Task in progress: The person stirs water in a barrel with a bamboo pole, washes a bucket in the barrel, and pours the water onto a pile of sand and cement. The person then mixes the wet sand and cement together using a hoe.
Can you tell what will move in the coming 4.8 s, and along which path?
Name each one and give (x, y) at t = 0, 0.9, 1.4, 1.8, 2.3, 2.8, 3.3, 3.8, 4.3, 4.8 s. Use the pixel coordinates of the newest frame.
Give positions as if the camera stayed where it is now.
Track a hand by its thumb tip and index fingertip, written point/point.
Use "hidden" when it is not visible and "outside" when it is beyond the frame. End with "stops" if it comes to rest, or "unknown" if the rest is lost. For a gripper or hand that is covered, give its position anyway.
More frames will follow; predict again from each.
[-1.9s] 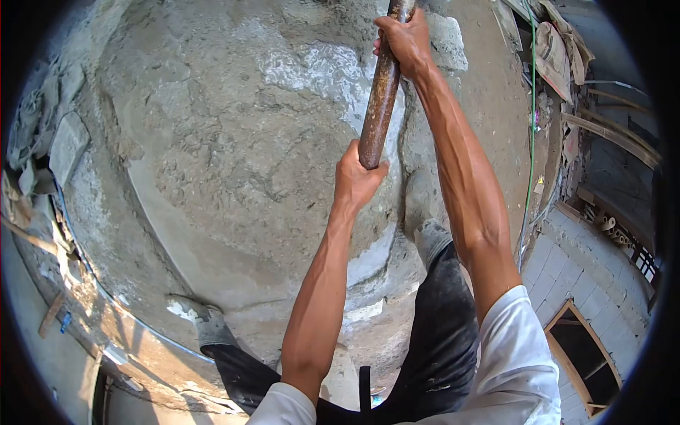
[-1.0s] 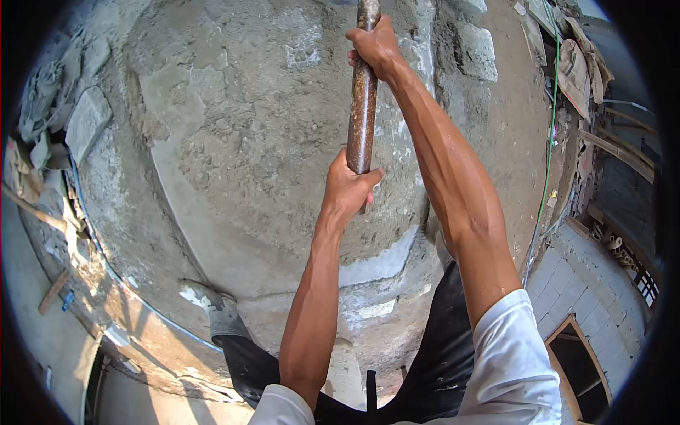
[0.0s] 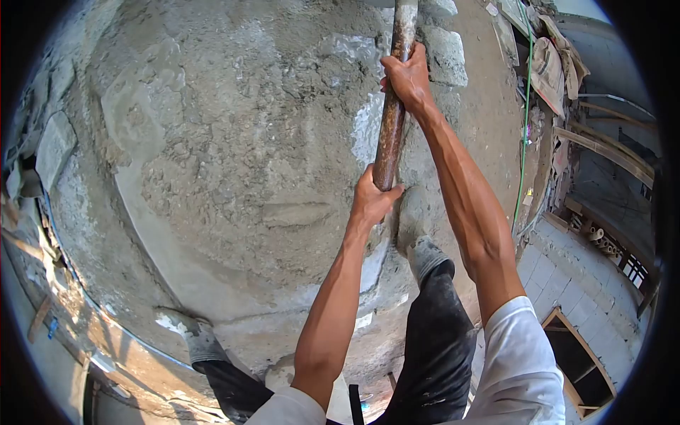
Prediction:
wooden-handled hoe: (399, 58) (362, 253) (400, 91) (399, 140) (364, 279) (254, 177) (345, 280) (327, 268) (361, 304) (399, 150)
left hand: (402, 184)/(389, 176) (359, 373)/(351, 357) (426, 196)/(416, 189) (440, 249)/(427, 249) (347, 400)/(345, 386) (326, 316)/(313, 311) (377, 395)/(370, 385) (355, 378)/(350, 373) outside (339, 304)/(325, 293)
right hand: (383, 55)/(401, 50) (336, 299)/(351, 287) (385, 77)/(398, 71) (382, 128)/(385, 131) (335, 311)/(343, 307) (209, 154)/(224, 146) (324, 314)/(329, 292) (313, 264)/(319, 254) (348, 280)/(353, 284) (350, 145)/(363, 142)

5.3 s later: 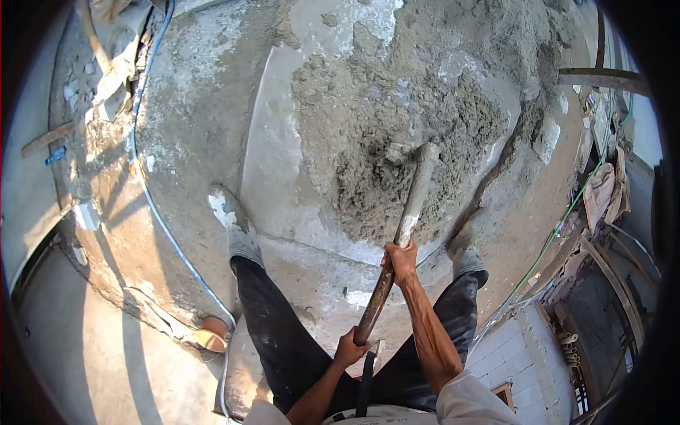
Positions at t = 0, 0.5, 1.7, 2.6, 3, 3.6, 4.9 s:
wooden-handled hoe: (405, 234) (336, 126) (276, 249) (376, 197) (358, 33) (403, 198) (351, 134)
left hand: (370, 340)/(363, 332) (334, 254)/(328, 248) (239, 342)/(234, 327) (373, 325)/(361, 317) (379, 108)/(371, 105) (378, 315)/(370, 308) (379, 261)/(368, 258)
right hand: (387, 241)/(393, 239) (325, 117)/(334, 113) (277, 230)/(279, 233) (354, 214)/(361, 209) (342, 56)/(372, 35) (377, 198)/(390, 192) (338, 132)/(351, 123)

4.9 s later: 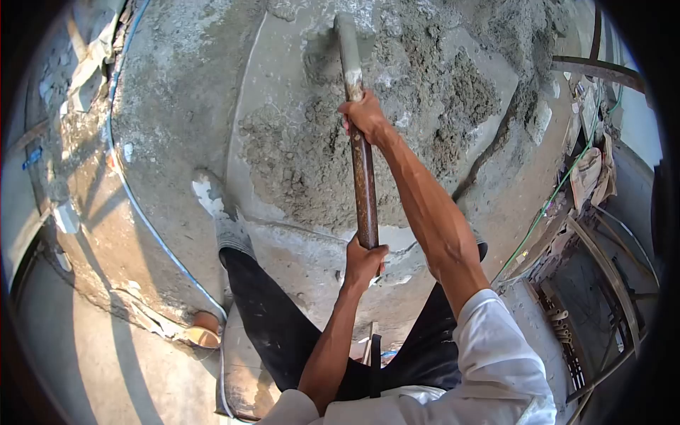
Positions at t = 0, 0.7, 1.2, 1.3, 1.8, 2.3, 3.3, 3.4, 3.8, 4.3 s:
wooden-handled hoe: (356, 106) (290, 144) (428, 212) (484, 185) (471, 101) (501, 118) (544, 123) (525, 120) (416, 198) (523, 74)
left hand: (388, 242)/(377, 239) (342, 271)/(333, 269) (393, 338)/(379, 326) (413, 318)/(398, 306) (424, 189)/(413, 176) (413, 239)/(404, 224) (492, 182)/(485, 168) (474, 187)/(468, 174) (364, 328)/(353, 313) (478, 133)/(474, 123)
right hand: (340, 104)/(353, 96) (273, 145)/(279, 138) (418, 227)/(424, 214) (484, 198)/(488, 188) (452, 92)/(458, 95) (485, 124)/(495, 123) (540, 111)/(543, 118) (513, 110)/(516, 114) (406, 214)/(415, 208) (516, 64)/(522, 70)

